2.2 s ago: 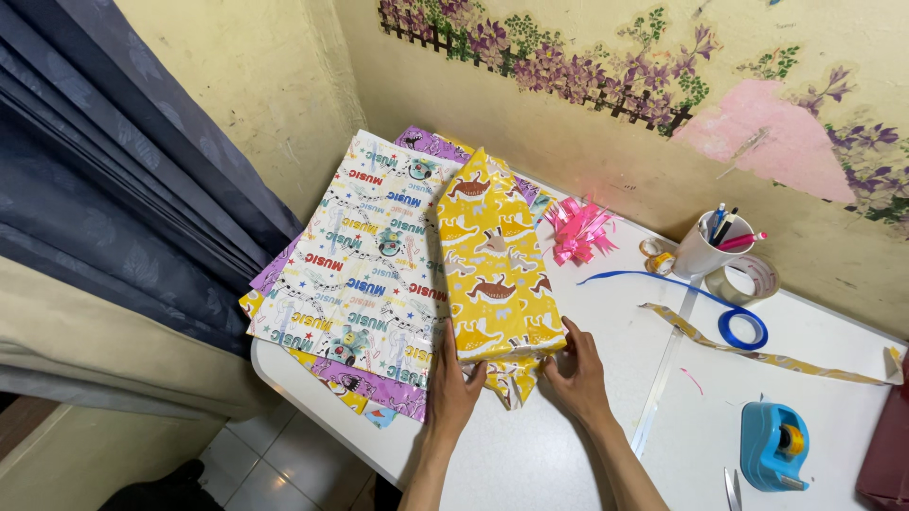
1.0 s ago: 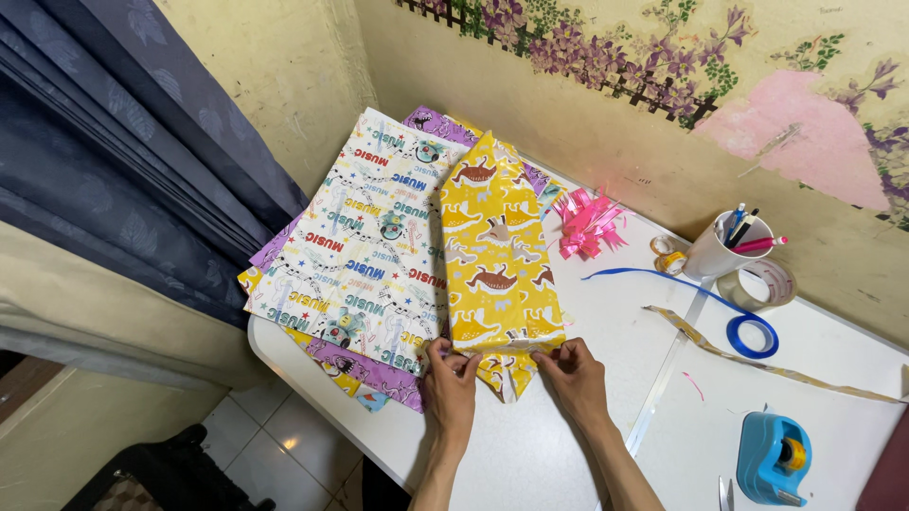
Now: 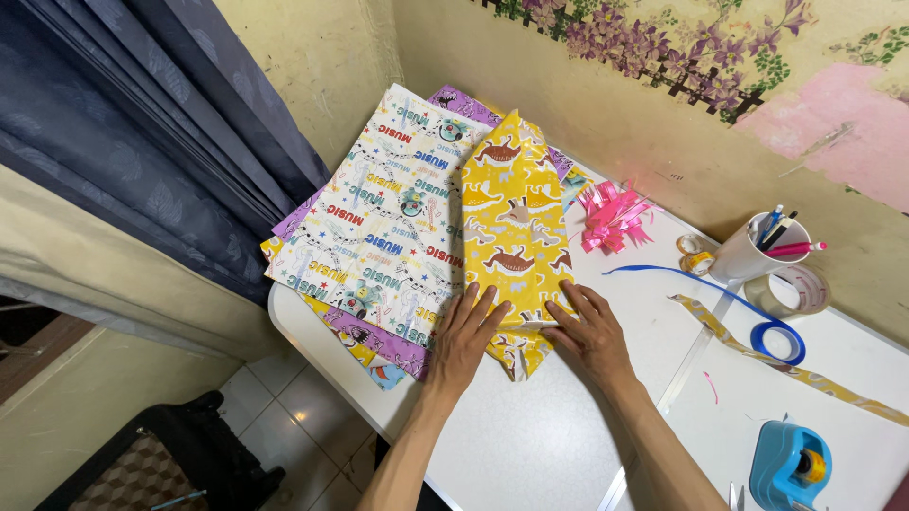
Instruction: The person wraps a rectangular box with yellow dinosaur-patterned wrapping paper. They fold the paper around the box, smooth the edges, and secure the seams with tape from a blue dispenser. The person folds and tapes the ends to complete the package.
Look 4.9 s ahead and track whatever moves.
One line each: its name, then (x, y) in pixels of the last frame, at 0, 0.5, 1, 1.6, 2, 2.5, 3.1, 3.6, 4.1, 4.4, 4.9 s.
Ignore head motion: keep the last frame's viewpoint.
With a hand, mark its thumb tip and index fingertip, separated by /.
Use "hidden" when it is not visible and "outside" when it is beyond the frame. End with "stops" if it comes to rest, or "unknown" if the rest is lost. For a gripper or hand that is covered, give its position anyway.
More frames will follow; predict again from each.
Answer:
box wrapped in yellow dinosaur paper: (514, 238) (512, 239) (515, 242) (517, 240) (504, 234) (505, 234) (499, 231) stops
left hand: (486, 328)/(505, 300) (480, 336)/(507, 304) (496, 339)/(513, 294) (502, 338)/(516, 294) (490, 334)/(466, 286) (488, 334)/(470, 291) (486, 329)/(472, 292) (483, 327)/(453, 283) (478, 325)/(457, 284) (479, 326)/(463, 285) (483, 329)/(477, 296)
right hand: (548, 333)/(549, 304) (536, 343)/(539, 301) (541, 342)/(536, 302) (537, 338)/(546, 293) (532, 329)/(556, 282) (531, 325)/(570, 273) (545, 320)/(562, 275) (547, 313)/(560, 275) (549, 316)/(559, 280) (551, 315)/(562, 280) (539, 321)/(538, 295)

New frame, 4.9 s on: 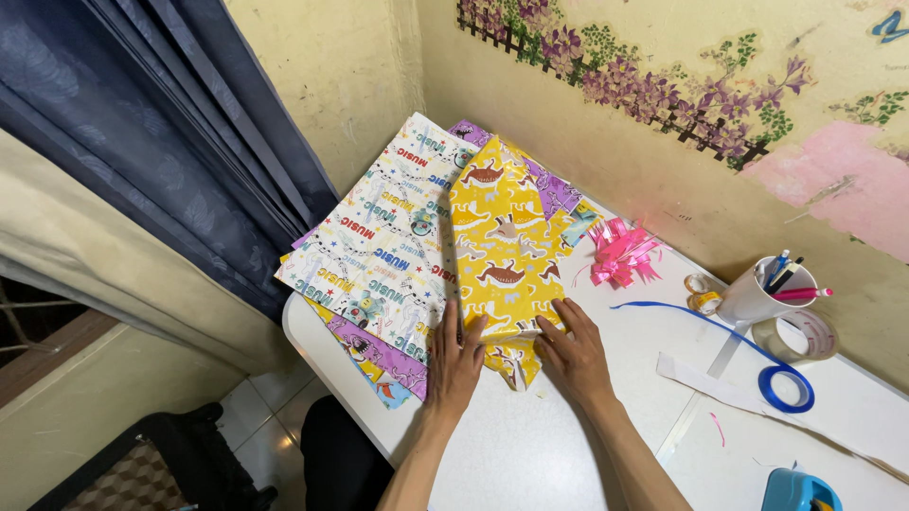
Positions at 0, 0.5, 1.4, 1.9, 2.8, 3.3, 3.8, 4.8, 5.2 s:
left hand: (484, 348)/(481, 315) (489, 357)/(498, 339) (489, 357)/(494, 348) (497, 373)/(497, 356) (498, 360)/(496, 351) (495, 357)/(487, 345) (498, 353)/(490, 343) (503, 363)/(499, 355) (500, 361)/(497, 355)
right hand: (540, 345)/(540, 318) (540, 344)/(548, 316) (543, 350)/(541, 336) (544, 360)/(534, 342) (539, 362)/(538, 344) (542, 349)/(541, 336) (537, 347)/(543, 337) (536, 364)/(539, 348) (535, 364)/(534, 353)

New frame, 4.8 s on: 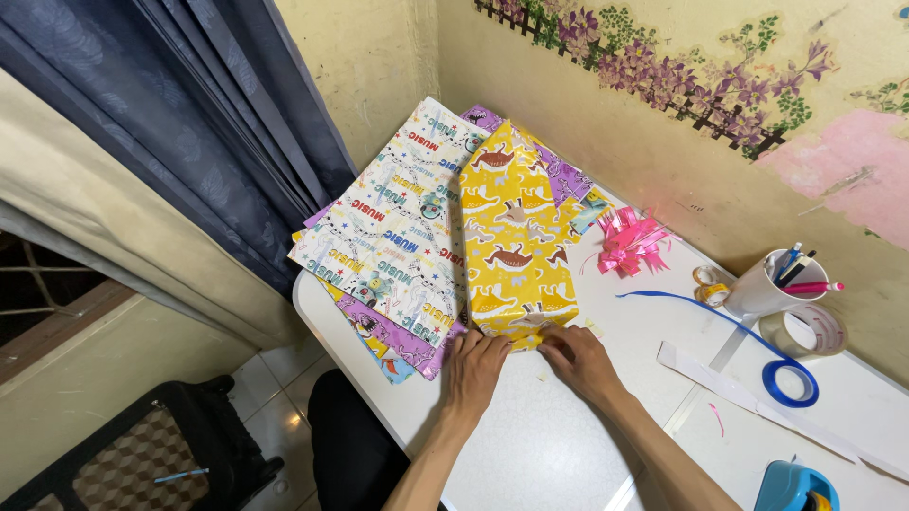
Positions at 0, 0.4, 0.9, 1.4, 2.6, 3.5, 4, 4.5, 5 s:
box wrapped in yellow dinosaur paper: (514, 237) (514, 236) (516, 238) (515, 237) (513, 241) (525, 249) (560, 277) (625, 318) (719, 408)
left hand: (509, 349)/(506, 341) (506, 347)/(503, 340) (503, 348)/(504, 339) (510, 355)/(503, 351) (503, 339)/(502, 326) (507, 348)/(467, 301) (526, 383)/(489, 327) (565, 422)/(537, 357) (626, 497)/(613, 420)
right hand: (542, 351)/(545, 336) (541, 351)/(540, 340) (536, 349)/(536, 341) (536, 362)/(535, 343) (538, 336)/(579, 297) (548, 352)/(586, 309) (571, 394)/(621, 353) (613, 446)/(680, 416) outside

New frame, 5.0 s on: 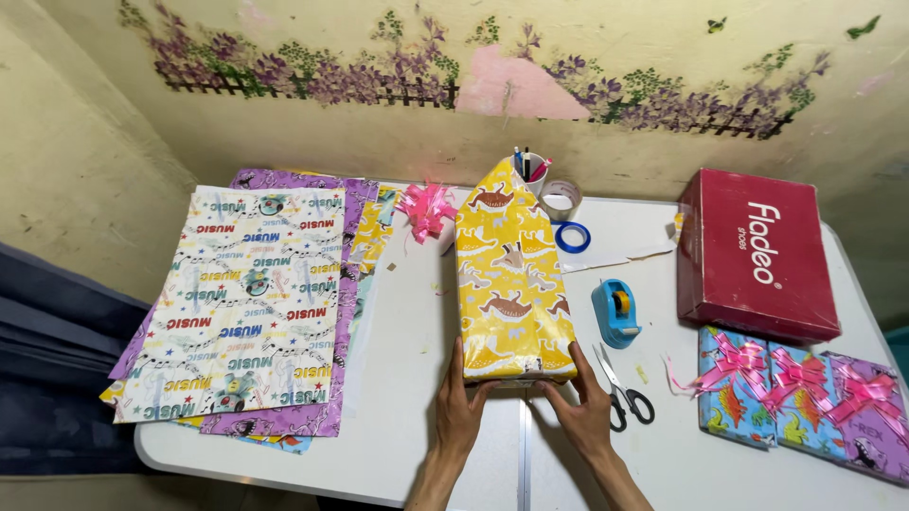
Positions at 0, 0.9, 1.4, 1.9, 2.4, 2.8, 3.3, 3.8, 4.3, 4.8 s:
box wrapped in yellow dinosaur paper: (511, 281) (491, 295) (490, 296) (491, 295) (491, 293) (491, 294) (491, 295) (491, 290) (472, 299) (469, 300)
left hand: (498, 382)/(455, 338) (489, 403)/(479, 384) (496, 408)/(484, 399) (489, 400)/(492, 391) (497, 400)/(488, 391) (495, 392)/(443, 347) (495, 392)/(446, 345) (491, 387)/(438, 345) (464, 399)/(431, 355) (467, 402)/(451, 364)
right hand: (541, 388)/(576, 342) (524, 397)/(546, 365) (522, 411)/(525, 394) (516, 406)/(524, 388) (525, 396)/(533, 384) (522, 392)/(566, 350) (532, 392)/(560, 345) (525, 389)/(563, 340) (522, 388)/(539, 344) (521, 395)/(536, 342)

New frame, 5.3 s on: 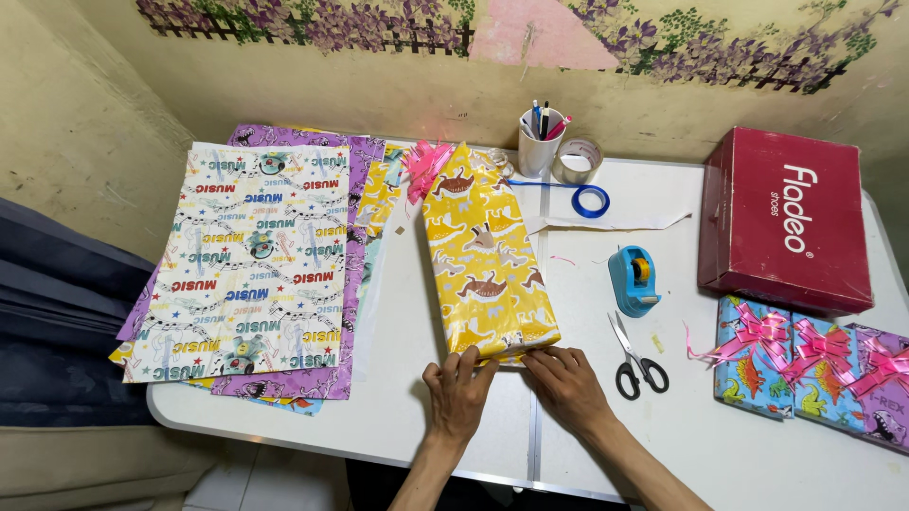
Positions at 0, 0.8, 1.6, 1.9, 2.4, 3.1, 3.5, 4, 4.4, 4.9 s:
left hand: (482, 375)/(491, 362) (485, 375)/(491, 360) (492, 362)/(453, 312) (489, 357)/(440, 314) (479, 334)/(428, 300) (482, 321)/(428, 292) (478, 322)/(413, 289) (475, 357)/(422, 319) (475, 357)/(423, 324) (485, 370)/(442, 339)
right hand: (530, 377)/(528, 358) (525, 364)/(527, 350) (525, 360)/(562, 305) (533, 351)/(559, 301) (511, 334)/(553, 287) (514, 326)/(553, 268) (526, 321)/(549, 272) (515, 347)/(545, 305) (507, 357)/(538, 303) (521, 362)/(552, 307)

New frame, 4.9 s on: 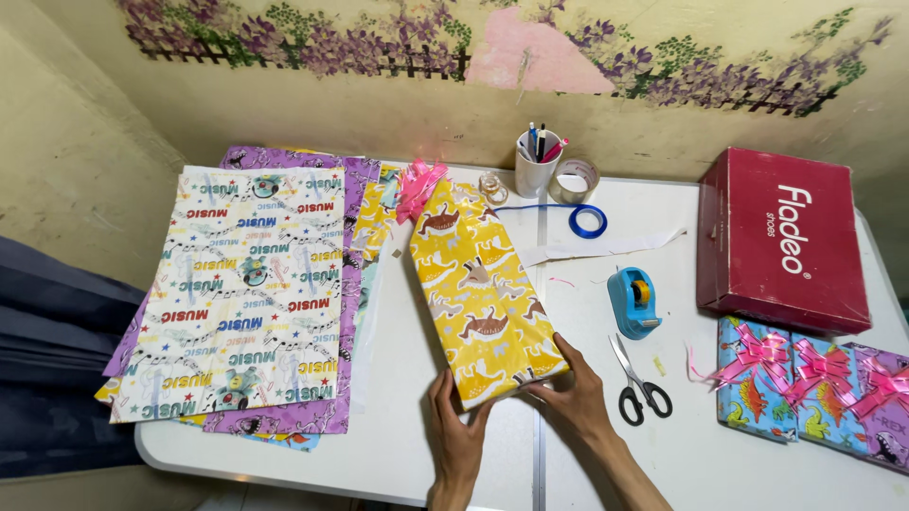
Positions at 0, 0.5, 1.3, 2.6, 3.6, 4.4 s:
box wrapped in yellow dinosaur paper: (480, 295) (507, 299) (481, 311) (467, 311) (447, 327) (444, 323)
left hand: (491, 403)/(447, 372) (551, 405)/(580, 356) (583, 374)/(584, 324) (566, 334)/(566, 299) (558, 313)/(551, 282) (556, 324)/(548, 292)
right hand: (527, 393)/(557, 336) (572, 396)/(591, 343) (613, 383)/(594, 360) (586, 349)/(582, 329) (557, 346)/(548, 333) (538, 381)/(556, 354)

